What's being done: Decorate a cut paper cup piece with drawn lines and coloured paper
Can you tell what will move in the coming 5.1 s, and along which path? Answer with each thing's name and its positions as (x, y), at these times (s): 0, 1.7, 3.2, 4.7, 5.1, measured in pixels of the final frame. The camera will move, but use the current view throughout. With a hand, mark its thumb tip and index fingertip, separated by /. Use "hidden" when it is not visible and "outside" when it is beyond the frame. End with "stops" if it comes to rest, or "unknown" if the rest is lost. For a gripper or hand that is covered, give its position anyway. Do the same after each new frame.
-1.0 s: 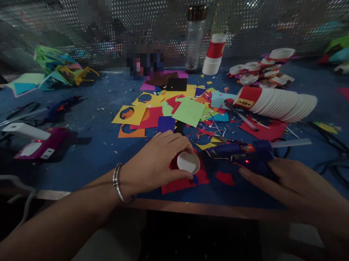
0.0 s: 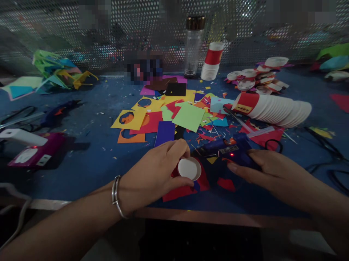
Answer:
blue hot glue gun: (232, 148) (260, 184) outside hidden (327, 138)
left hand: (192, 184)/(186, 162) (193, 182)/(183, 168) (196, 181)/(182, 165) (170, 164)/(167, 162) (173, 153)/(176, 145)
right hand: (226, 163)/(245, 176) (254, 206)/(274, 224) outside (291, 137)/(291, 137) (235, 145)/(234, 150)

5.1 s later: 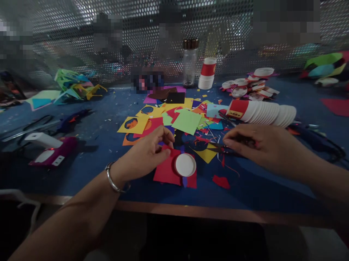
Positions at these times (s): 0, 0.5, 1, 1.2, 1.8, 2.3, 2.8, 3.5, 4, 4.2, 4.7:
white cup piece on red paper: (184, 165) (189, 163) (196, 156) (195, 158) (197, 155) (196, 156) (197, 158) (188, 136) (188, 134) (191, 135) (198, 137)
left hand: (171, 151)/(173, 143) (179, 140)/(186, 135) (185, 138)/(192, 130) (185, 139)/(192, 130) (199, 153)/(191, 128) (198, 151)/(190, 125) (197, 153)/(191, 129) (191, 137)/(188, 133) (188, 133)/(188, 131) (193, 137)/(189, 127) (200, 140)/(188, 131)
right hand: (224, 142)/(226, 148) (200, 138)/(204, 144) (204, 136)/(209, 144) (202, 135)/(206, 144) (203, 136)/(207, 144) (203, 138)/(206, 146) (202, 138)/(207, 147) (222, 121)/(226, 130) (230, 117)/(233, 124) (223, 118)/(230, 128) (208, 138)/(211, 142)

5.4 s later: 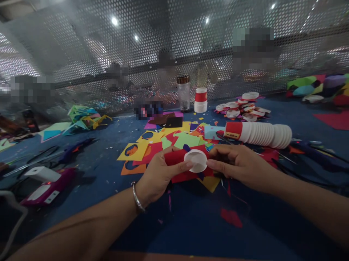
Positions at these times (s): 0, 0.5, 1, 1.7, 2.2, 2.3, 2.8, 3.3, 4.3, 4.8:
white cup piece on red paper: (194, 161) (195, 161) (195, 163) (185, 150) (185, 153) (185, 153) (180, 150) (180, 151) (181, 151) (185, 154)
dark thread snips: (235, 175) (235, 175) (235, 175) (235, 175) (235, 175) (235, 175) (235, 175) (232, 176) (241, 166) (228, 149)
left hand: (196, 163)/(187, 154) (196, 165)/(186, 157) (200, 170)/(200, 159) (186, 151)/(182, 153) (185, 153)/(180, 152) (186, 154)/(180, 152) (184, 150)/(180, 152) (183, 152)/(180, 152) (183, 151)/(181, 151) (186, 156)/(185, 155)
right hand: (204, 162)/(210, 168) (204, 164)/(210, 169) (205, 163)/(211, 169) (226, 141)/(232, 146) (229, 140)/(235, 144) (231, 140)/(236, 144) (229, 144)/(233, 148) (226, 175)/(232, 175) (229, 161)/(225, 158) (221, 142)/(226, 143)

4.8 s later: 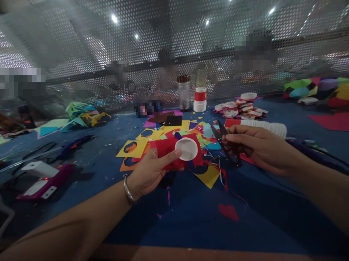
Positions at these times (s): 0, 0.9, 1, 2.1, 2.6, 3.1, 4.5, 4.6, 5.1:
white cup piece on red paper: (185, 149) (194, 136) (196, 143) (203, 150) (204, 150) (203, 152) (203, 160) (203, 160) (203, 163)
dark thread snips: (227, 145) (232, 144) (232, 141) (223, 145) (222, 144) (220, 146) (219, 151) stops
left hand: (186, 151)/(185, 150) (195, 139)/(193, 142) (200, 142)/(196, 146) (205, 153)/(203, 149) (204, 155)/(204, 149) (203, 156)/(204, 152) (207, 163)/(199, 166) (207, 162)/(199, 166) (205, 167)/(197, 170)
right hand: (221, 138)/(225, 140) (222, 131)/(225, 140) (228, 124)/(227, 140) (218, 141)/(216, 151) (218, 140)/(220, 154) (218, 143)/(221, 156) (216, 151)/(221, 161) (216, 152)/(222, 161) (214, 156)/(220, 163)

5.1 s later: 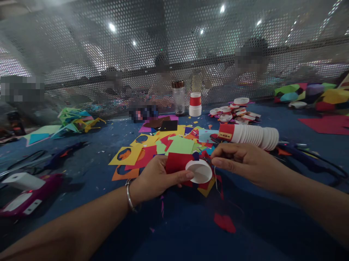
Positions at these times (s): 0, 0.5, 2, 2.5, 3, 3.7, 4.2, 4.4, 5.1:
white cup piece on red paper: (197, 171) (197, 174) (201, 182) (201, 185) (201, 185) (194, 173) (202, 187) (201, 180) (190, 157)
dark thread snips: (210, 159) (210, 161) (210, 167) (209, 169) (209, 169) (212, 148) (214, 160) (216, 155) (219, 143)
left hand: (198, 175)/(190, 178) (197, 178)/(191, 179) (199, 187)/(194, 186) (199, 191)/(194, 189) (199, 189)/(191, 189) (194, 174)/(185, 162) (203, 184)/(197, 170) (202, 177)/(194, 156) (191, 163)/(187, 158)
right hand: (207, 164)/(214, 171) (207, 166)/(215, 173) (206, 174)/(214, 178) (206, 176)/(215, 181) (206, 175)/(213, 180) (209, 152)/(213, 158) (201, 170)/(210, 171) (202, 166)/(215, 168) (210, 147)/(217, 157)

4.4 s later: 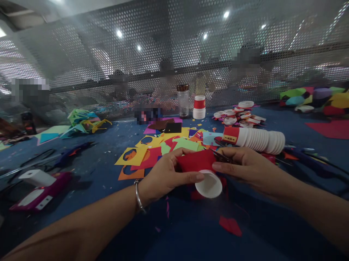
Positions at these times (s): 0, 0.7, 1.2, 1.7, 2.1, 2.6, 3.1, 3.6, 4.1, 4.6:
white cup piece on red paper: (207, 181) (195, 158) (188, 148) (193, 153) (193, 153) (196, 158) (198, 161) (197, 160) (198, 161) (203, 166)
dark thread snips: (221, 157) (224, 146) (222, 151) (218, 151) (217, 151) (217, 151) (217, 153) (215, 154) (215, 155) (220, 152)
left hand: (208, 179)/(200, 158) (197, 164)/(192, 159) (190, 152)/(186, 146) (194, 160)/(188, 157) (195, 160)/(189, 155) (197, 165)/(192, 159) (199, 165)/(191, 168) (194, 159)/(190, 166) (196, 160)/(194, 162) (205, 166)/(203, 163)
right hand: (208, 168)/(220, 170) (216, 149)/(223, 159) (220, 145)/(217, 159) (215, 150)/(227, 167) (214, 150)/(230, 169) (214, 150)/(226, 168) (215, 151)/(229, 170) (214, 150)/(220, 162) (211, 152)/(216, 161) (209, 155)/(214, 160)

